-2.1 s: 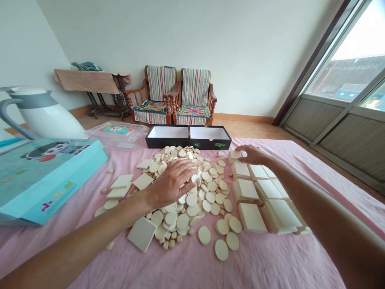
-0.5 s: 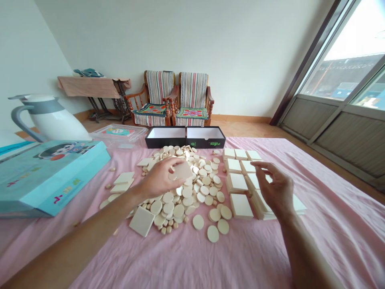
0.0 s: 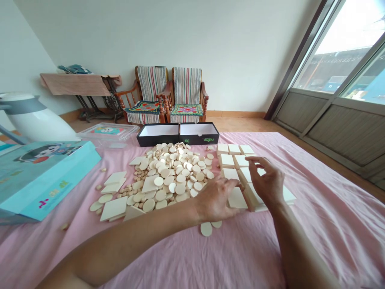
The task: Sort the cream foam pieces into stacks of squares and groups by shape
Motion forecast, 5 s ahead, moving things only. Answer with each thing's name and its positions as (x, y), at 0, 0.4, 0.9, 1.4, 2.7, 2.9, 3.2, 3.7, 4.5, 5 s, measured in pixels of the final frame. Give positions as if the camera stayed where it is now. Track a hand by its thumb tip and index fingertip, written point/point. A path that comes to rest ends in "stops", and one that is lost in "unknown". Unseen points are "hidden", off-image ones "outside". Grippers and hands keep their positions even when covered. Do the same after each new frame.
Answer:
cream foam square: (134, 214) (134, 214) (134, 214) (134, 214) (134, 214) (134, 214) (134, 214) (129, 228) (233, 146) (233, 148)
left hand: (245, 214)/(245, 189) (234, 217)/(231, 189) (226, 211)/(223, 215) (223, 210)/(223, 213) (217, 207)/(219, 208) (184, 180)/(188, 179) (143, 164)/(149, 162) (138, 166)/(143, 164) (138, 165)/(142, 165) (130, 165)/(133, 161)
right hand: (252, 162)/(247, 160) (252, 163)/(246, 161) (250, 164)/(243, 162) (246, 169)/(239, 166) (242, 190)/(238, 182) (208, 203)/(202, 195) (150, 235)/(137, 232) (139, 225)/(131, 216) (237, 152)/(231, 143) (230, 149)/(227, 140)

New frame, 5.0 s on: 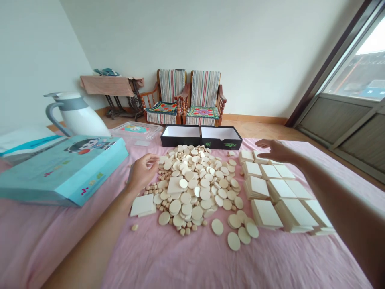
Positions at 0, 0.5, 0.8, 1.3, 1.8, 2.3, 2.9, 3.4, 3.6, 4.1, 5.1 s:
cream foam square: hidden (144, 173) (145, 170) (197, 182) (233, 166) (255, 166) stops
cream foam square: (175, 185) (175, 185) (175, 185) (175, 185) (175, 185) (175, 185) (175, 186) (187, 174) (224, 151) (248, 152) (249, 153)
left hand: (157, 163)/(159, 159) (151, 173)/(144, 168) (151, 172)/(146, 166) (194, 175)/(198, 168) (186, 171)/(188, 165) (166, 162)/(166, 157) (157, 161)/(156, 156) (158, 162)/(159, 156) (158, 161)/(158, 156) (157, 160)/(156, 155) (165, 162)/(160, 156)

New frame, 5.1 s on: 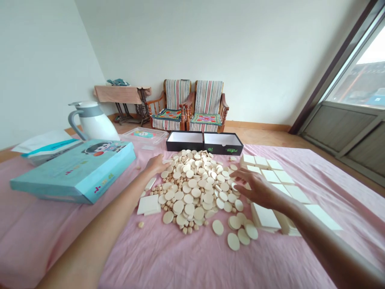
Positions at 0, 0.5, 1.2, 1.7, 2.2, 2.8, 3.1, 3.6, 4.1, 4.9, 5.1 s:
cream foam square: (166, 163) (185, 164) (244, 177) (277, 163) (274, 161) (275, 162) stops
cream foam square: (148, 182) (148, 182) (148, 182) (148, 182) (148, 182) (148, 182) (148, 182) (150, 178) (206, 184) (273, 170) (272, 173)
left hand: (170, 165)/(166, 160) (188, 166)/(185, 157) (213, 186)/(209, 171) (201, 181)/(198, 169) (197, 178)/(194, 168) (175, 178)/(174, 171) (148, 186)/(148, 179) (154, 182)/(151, 177) (203, 189)/(209, 181) (191, 187)/(193, 183) (186, 187)/(188, 183)
right hand: (237, 185)/(231, 179) (217, 187)/(213, 178) (242, 188)/(240, 170) (281, 173)/(272, 160) (282, 167)/(269, 159) (262, 172)/(254, 162) (256, 191)/(246, 180) (237, 197)/(227, 190) (206, 200)/(204, 177) (276, 177)/(268, 166) (276, 180)/(266, 168)

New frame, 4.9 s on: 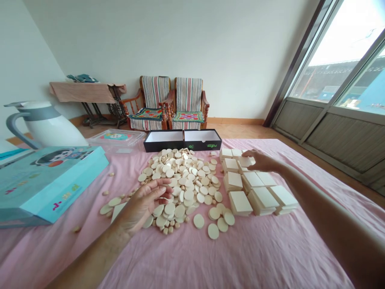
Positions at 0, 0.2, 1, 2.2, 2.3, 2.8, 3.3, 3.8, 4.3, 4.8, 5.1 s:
cream foam square: (119, 212) (120, 212) (124, 213) (240, 166) (255, 160) (257, 165) stops
cream foam square: hidden hidden (125, 216) (125, 216) (125, 216) (127, 215) (128, 214) (138, 197) (188, 191) (233, 174) (235, 176)
left hand: (167, 188)/(171, 183) (162, 188)/(166, 184) (121, 223)/(131, 206) (182, 196)/(186, 192) (174, 197)/(178, 193) (151, 210)/(155, 207) (130, 221)/(136, 206) (140, 206)/(142, 187) (191, 206)/(188, 181) (179, 200)/(182, 189) (156, 204)/(159, 196)
right hand: (250, 167)/(243, 157) (250, 169)/(241, 159) (241, 185)/(236, 180) (238, 176)/(236, 159) (253, 169)/(249, 155) (257, 167)/(253, 154) (235, 181)/(230, 171) (210, 197)/(203, 186) (187, 204)/(186, 184) (228, 181)/(229, 169) (235, 182)/(233, 171)

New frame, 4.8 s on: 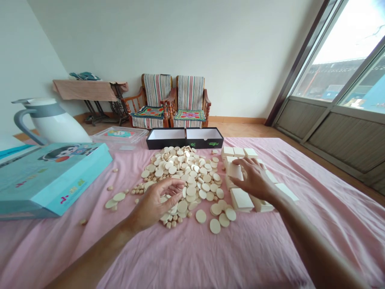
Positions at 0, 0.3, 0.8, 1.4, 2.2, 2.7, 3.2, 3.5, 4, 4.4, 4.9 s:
pile of cream foam discs and beads: (181, 177) (181, 177) (181, 177) (181, 177) (181, 177) (181, 177) (180, 189) (176, 189) (173, 190) (163, 193) (172, 196)
left hand: (182, 196)/(184, 186) (159, 199)/(161, 191) (129, 225)/(133, 226) (172, 196)/(176, 192) (170, 196)/(174, 194) (162, 171)/(162, 169) (169, 150)/(171, 149) (172, 151)/(174, 153) (164, 154)/(165, 161) (152, 162)/(150, 173) (163, 155)/(169, 152)
right hand: (230, 178)/(231, 167) (236, 179)/(235, 168) (226, 239)/(219, 217) (208, 213)/(212, 189) (209, 191)/(215, 176) (190, 171)/(193, 161) (182, 150)/(186, 150) (176, 155)/(180, 151) (167, 166)/(164, 164) (153, 179)/(145, 175) (182, 153)/(180, 147)

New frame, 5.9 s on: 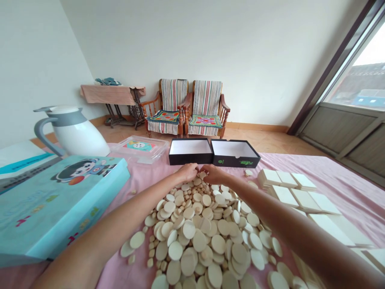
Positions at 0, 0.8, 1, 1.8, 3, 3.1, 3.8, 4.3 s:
pile of cream foam discs and beads: (205, 233) (198, 242) (200, 247) (201, 237) (211, 238) stops
left hand: (196, 171)/(199, 173) (178, 183)/(172, 195) (172, 198)/(160, 208) (200, 176)/(199, 174) (233, 188)/(229, 184) (231, 189)/(229, 183) (234, 186)/(226, 185) (239, 185)/(233, 184)
right hand: (206, 179)/(200, 174) (183, 208)/(172, 199) (176, 233)/(160, 219) unknown

